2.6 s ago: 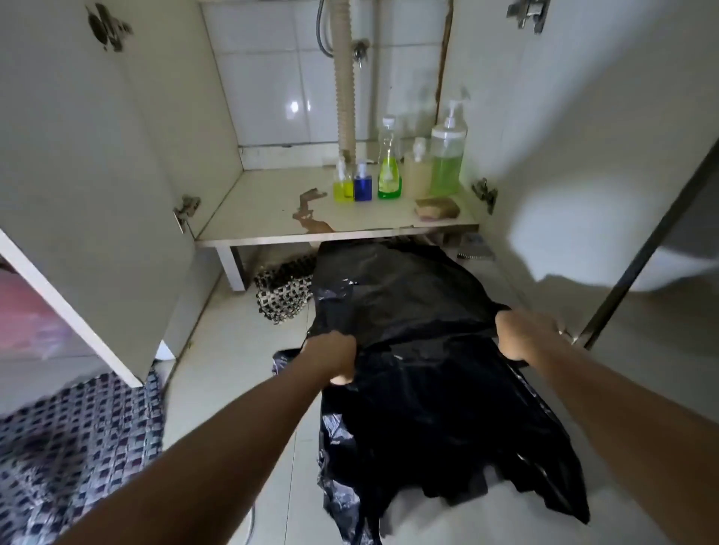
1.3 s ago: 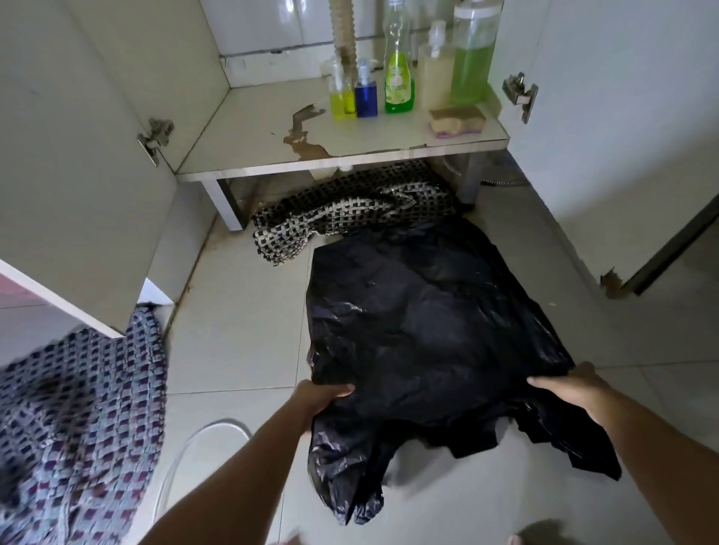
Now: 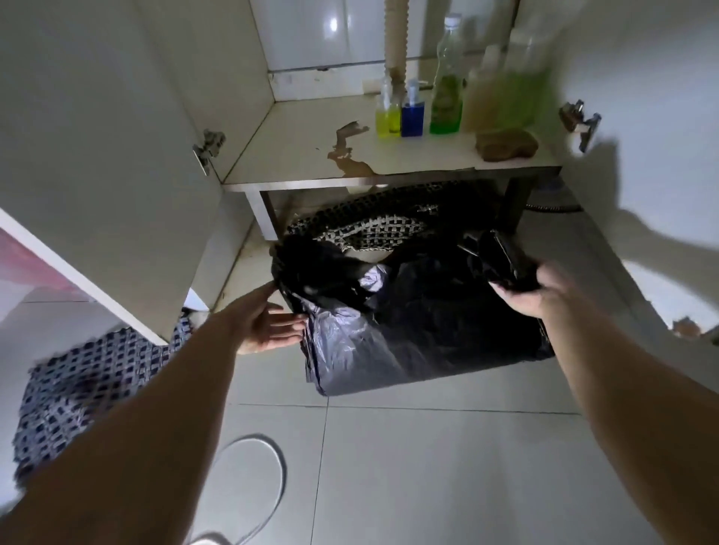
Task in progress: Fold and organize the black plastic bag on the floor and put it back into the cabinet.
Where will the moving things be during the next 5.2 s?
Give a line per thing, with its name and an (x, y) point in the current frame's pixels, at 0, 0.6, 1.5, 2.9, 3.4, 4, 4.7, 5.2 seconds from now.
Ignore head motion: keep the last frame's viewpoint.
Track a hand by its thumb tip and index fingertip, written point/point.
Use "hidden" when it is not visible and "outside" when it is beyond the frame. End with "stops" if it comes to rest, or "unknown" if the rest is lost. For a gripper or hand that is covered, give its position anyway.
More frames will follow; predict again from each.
black plastic bag: (416, 315) (407, 312) (455, 374) (367, 392) (369, 401) (344, 241) (257, 29) (271, 71)
left hand: (288, 284)/(293, 310) (346, 337)/(316, 343) (468, 427)/(461, 394) (356, 404)/(333, 412) (357, 412)/(342, 431) (328, 279)/(333, 286) (276, 93)/(282, 113) (264, 98)/(254, 98)
right hand: (516, 256)/(501, 253) (505, 330)/(515, 339) (563, 393)/(581, 402) (373, 443)/(344, 428) (433, 437)/(437, 437) (401, 271)/(393, 259) (364, 107)/(373, 109) (329, 131)/(336, 140)

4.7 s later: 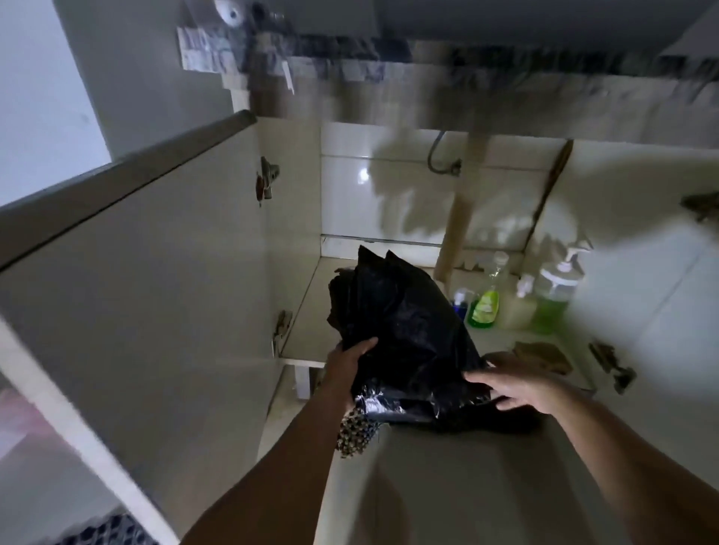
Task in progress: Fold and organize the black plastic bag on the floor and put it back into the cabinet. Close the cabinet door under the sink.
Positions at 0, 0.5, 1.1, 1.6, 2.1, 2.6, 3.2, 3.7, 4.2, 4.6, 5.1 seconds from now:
black plastic bag: (404, 337) (358, 288) (347, 294) (370, 299) (370, 299) (370, 299) (370, 299) hidden hidden hidden hidden
light wood cabinet door: (157, 326) (157, 326) (157, 326) (157, 326) (157, 326) (157, 326) (297, 332) (340, 300) (349, 279) (352, 271) (351, 263)
left hand: (382, 341)/(373, 341) (342, 297)/(329, 291) (326, 317)/(313, 295) (436, 324)/(436, 329) (411, 310)/(406, 304) (101, 390)/outside (384, 384)/(332, 302) (497, 288)/(480, 227) (441, 249)/(439, 196) (421, 251)/(427, 201) (477, 251)/(475, 210)
right hand: (463, 375)/(468, 374) (394, 333)/(396, 336) (379, 342)/(374, 331) (508, 363)/(509, 356) (485, 312)/(479, 294) (178, 280)/(183, 211) (346, 269)/(335, 218) (503, 238)/(491, 247) (493, 176)/(486, 194) (490, 174)/(477, 192) (554, 241)/(557, 224)

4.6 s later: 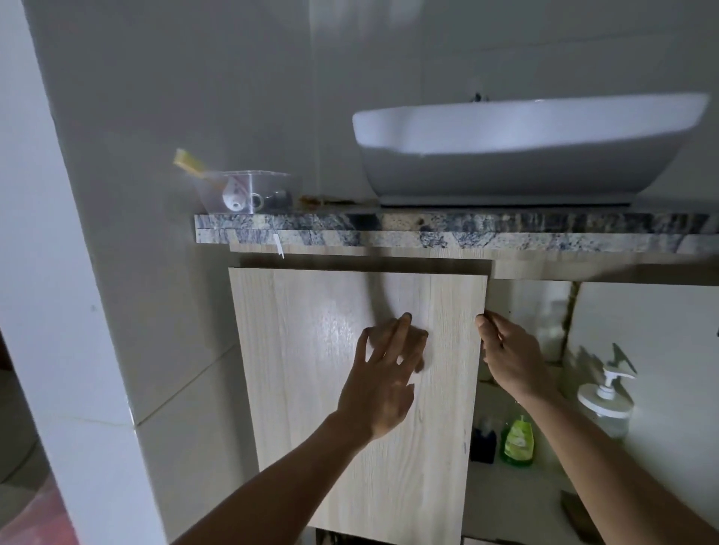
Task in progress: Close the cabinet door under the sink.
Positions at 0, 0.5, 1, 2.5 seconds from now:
light wood cabinet door: outside outside outside (634, 459)
left hand: (416, 393)/(418, 340) (470, 405)/(465, 355) unknown
right hand: (479, 315)/(471, 329) (552, 402)/(558, 375) unknown

